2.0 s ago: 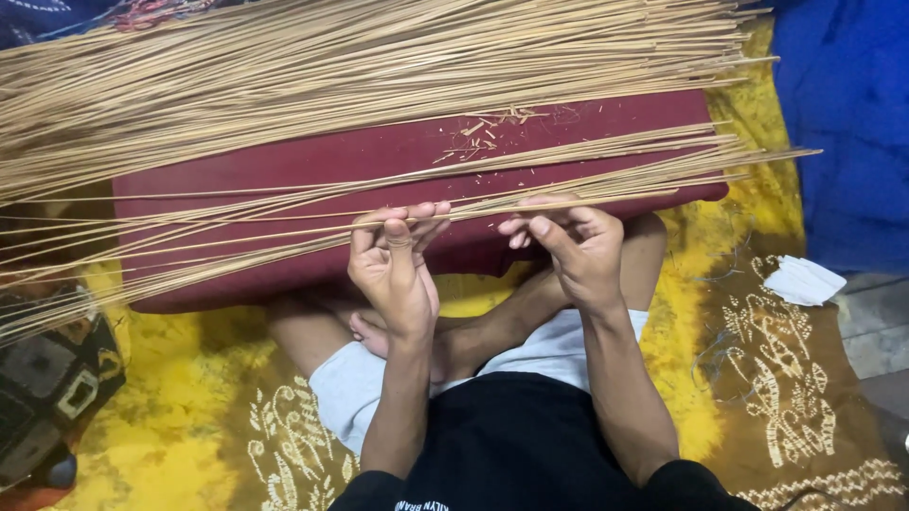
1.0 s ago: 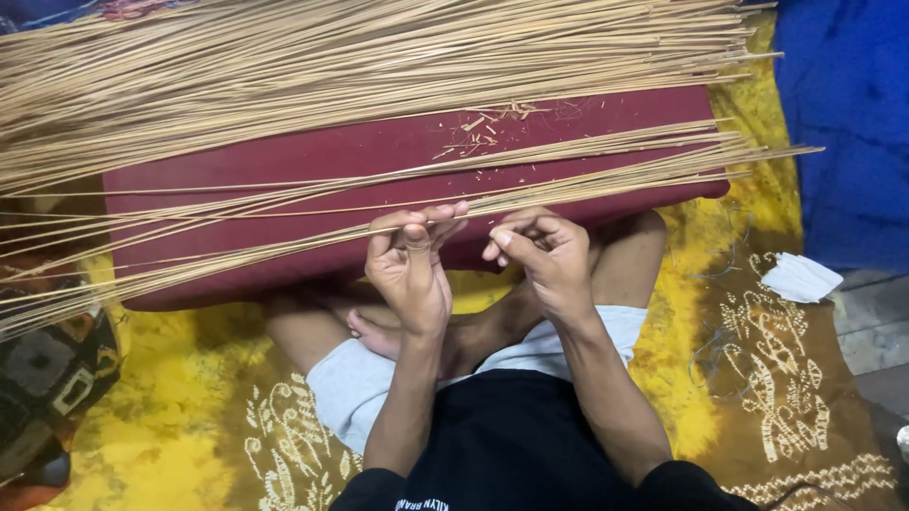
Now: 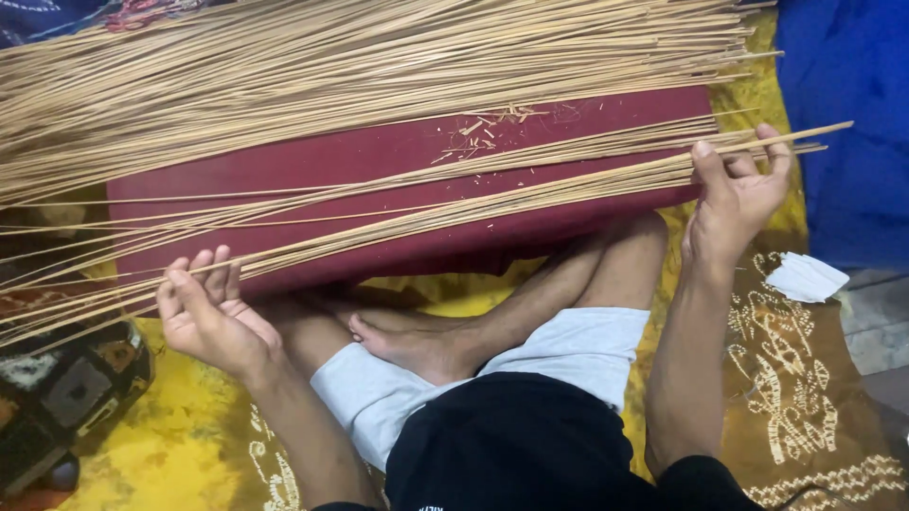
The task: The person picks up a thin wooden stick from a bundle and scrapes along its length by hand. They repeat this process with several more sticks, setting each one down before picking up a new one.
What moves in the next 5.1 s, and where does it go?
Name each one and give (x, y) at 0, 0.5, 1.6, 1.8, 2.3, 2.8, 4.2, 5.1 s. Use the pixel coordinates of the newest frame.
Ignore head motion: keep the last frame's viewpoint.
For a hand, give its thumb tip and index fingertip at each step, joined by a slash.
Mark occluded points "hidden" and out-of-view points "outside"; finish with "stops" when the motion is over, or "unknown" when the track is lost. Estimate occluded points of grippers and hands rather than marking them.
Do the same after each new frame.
thin wooden stick: (419, 217) (397, 183) hidden hidden hidden hidden hidden hidden
thin wooden stick: hidden hidden hidden hidden hidden hidden (554, 114) (564, 177)
left hand: (178, 270)/(180, 258) (189, 218)/(202, 225) (374, 243)/(353, 216) (373, 247)/(358, 225) (371, 245)/(358, 223) (377, 244)/(371, 230) (292, 128)/(317, 99) (276, 192)/(301, 182)
right hand: (702, 148)/(763, 123) (635, 130)/(763, 108) (637, 132)/(647, 135) (627, 138)/(638, 136) (596, 155)/(601, 143) (557, 199)/(564, 185) (750, 117)/(772, 130) (813, 164)/(785, 167)

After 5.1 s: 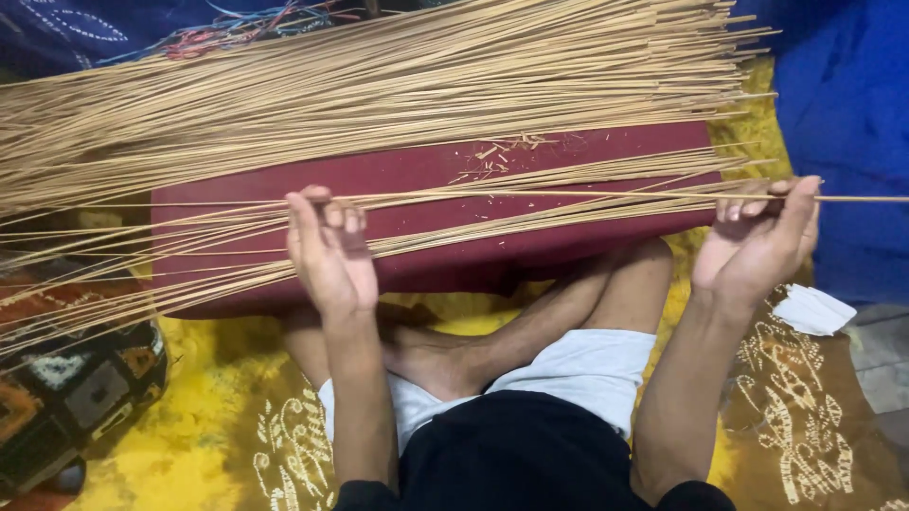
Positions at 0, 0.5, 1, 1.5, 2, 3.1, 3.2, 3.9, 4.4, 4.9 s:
thin wooden stick: (568, 194) (585, 253) (619, 237) (618, 244) (592, 259) (557, 238) (535, 249) (490, 259) (488, 259) (480, 237)
left hand: (305, 200)/(327, 192) (418, 252)/(450, 251) (358, 255)/(385, 245) (406, 260)/(431, 256) (429, 268)/(454, 268) (431, 250)/(451, 249) (437, 249)/(455, 250) (433, 257)/(464, 259) (402, 266)/(434, 264) (376, 247)/(406, 244)
right hand: (800, 190)/(775, 193) (686, 229)/(653, 244) (606, 214)/(582, 226) (557, 240)/(539, 251) (541, 251)/(519, 267) (523, 237)/(510, 231) (517, 241)/(505, 236) (520, 247)/(512, 233) (531, 239)/(526, 223) (567, 213)/(562, 198)

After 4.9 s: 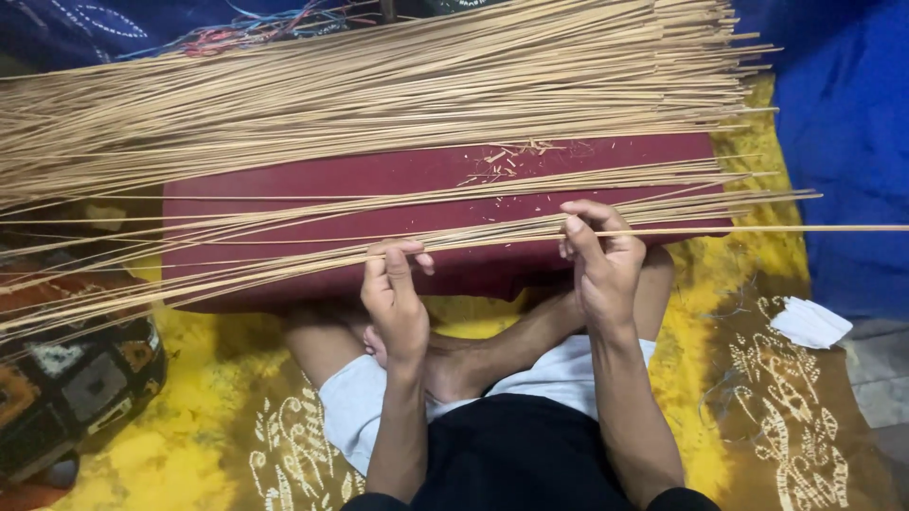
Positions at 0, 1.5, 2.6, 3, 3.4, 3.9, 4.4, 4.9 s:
thin wooden stick: (490, 241) (483, 259) (475, 247) (473, 245) (471, 252) (470, 264) (468, 265) (464, 275)
left hand: (388, 248)/(417, 247) (418, 257)/(449, 261) (414, 249)/(428, 242) (422, 248)/(429, 245) (426, 251)/(437, 249) (428, 262)/(441, 259) (412, 263)/(424, 259) (445, 267)/(458, 267)
right hand: (575, 220)/(570, 206) (581, 238)/(581, 223) (609, 237)/(602, 227) (599, 229)/(589, 231) (532, 248)/(537, 245) (517, 263)/(521, 260) (526, 259)/(519, 259) (529, 251)/(524, 265)

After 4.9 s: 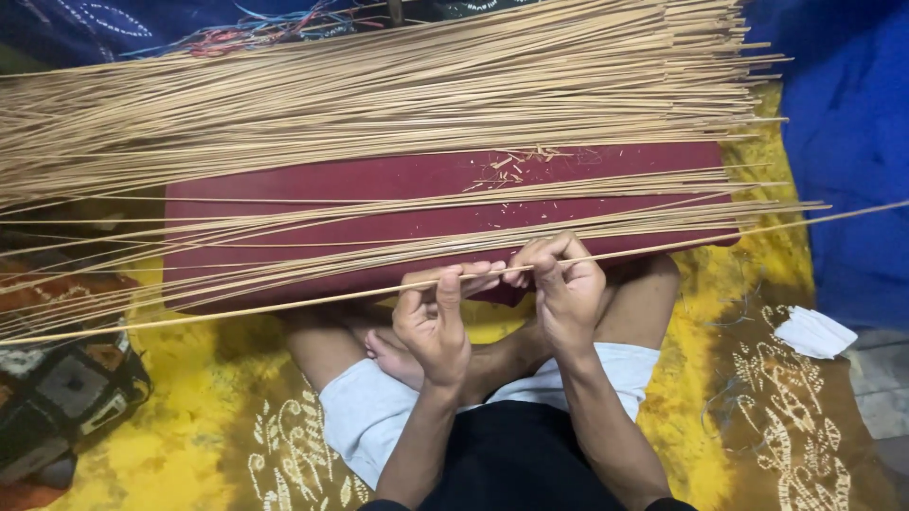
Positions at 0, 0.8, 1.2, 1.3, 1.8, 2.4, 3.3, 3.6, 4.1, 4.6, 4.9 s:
thin wooden stick: (469, 275) (463, 258) (464, 266) (465, 264) (460, 266) (451, 277) (454, 233) (456, 245) (459, 268) stops
left hand: (450, 267)/(463, 267) (405, 261)/(419, 257) (454, 261)/(443, 258) (451, 260)/(443, 260) (435, 262)/(430, 267) (450, 267)/(443, 275) (375, 244)/(372, 246) (390, 243)/(385, 246) (439, 261)/(427, 266) stops
right hand: (535, 253)/(529, 267) (496, 285)/(494, 268) (527, 250)/(513, 263) (518, 254)/(509, 263) (511, 275)/(503, 275) (518, 260)/(513, 280) (532, 166)/(541, 187) (526, 247)/(513, 222) (507, 266)/(509, 260) (511, 263)/(501, 259) (523, 258)/(512, 296)

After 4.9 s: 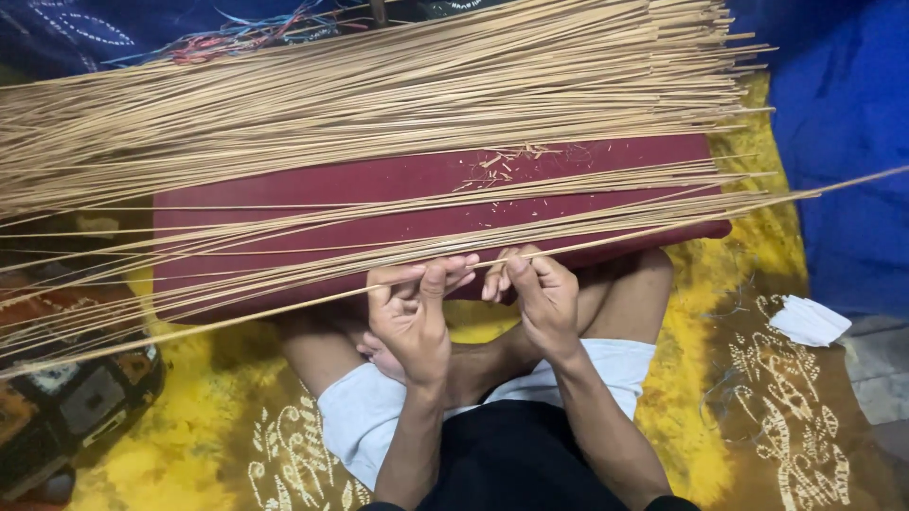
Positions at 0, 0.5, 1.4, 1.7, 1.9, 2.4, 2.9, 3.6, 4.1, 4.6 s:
left hand: (433, 263)/(424, 270) (442, 261)/(418, 265) (449, 268)/(427, 275) (466, 271)/(443, 279) (460, 269)/(435, 278) (441, 266)/(415, 274) (432, 255)/(401, 261) (464, 268)/(428, 275) stops
right hand: (516, 258)/(505, 296) (523, 260)/(518, 256) (522, 261)/(509, 258) (538, 249)/(521, 266) (521, 258)/(508, 266) (501, 260)/(490, 255) (527, 249)/(519, 242) (509, 261)/(500, 271) (507, 272)/(498, 269) (515, 276)/(500, 276)

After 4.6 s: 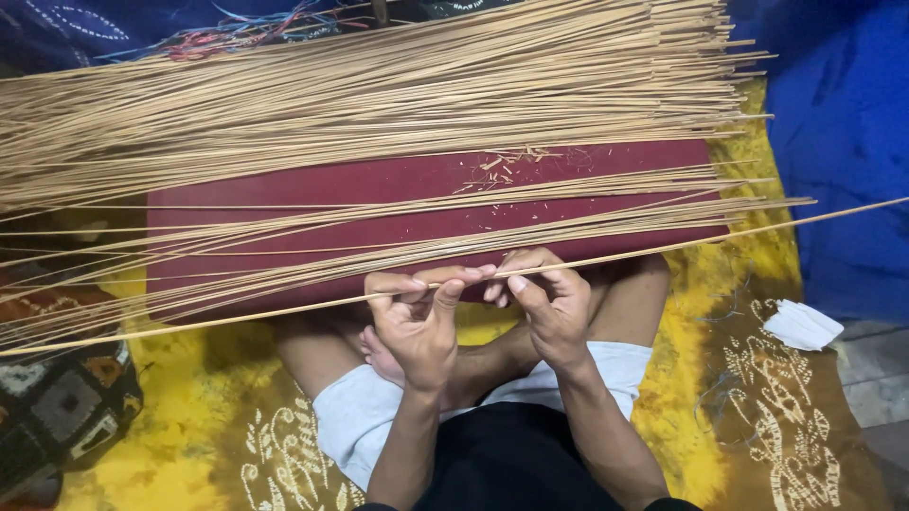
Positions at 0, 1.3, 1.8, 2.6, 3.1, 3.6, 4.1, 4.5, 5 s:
thin wooden stick: (454, 281) (436, 281) (415, 279) (365, 286) (350, 283) (330, 291) (308, 289) (289, 295) (285, 297)
left hand: (461, 275)/(421, 281) (459, 271)/(411, 266) (450, 270)/(406, 266) (450, 264)/(415, 263) (445, 260)/(408, 257) (452, 262)/(417, 259) (451, 261)/(423, 260) (434, 262)/(414, 270) (418, 266)/(399, 275)
right hand: (512, 277)/(498, 277) (538, 260)/(526, 266) (536, 257)/(518, 249) (520, 255)/(519, 228) (545, 248)/(530, 236) (542, 254)/(523, 256) (557, 250)/(534, 253) (567, 248)/(546, 251) (555, 261)/(546, 258)

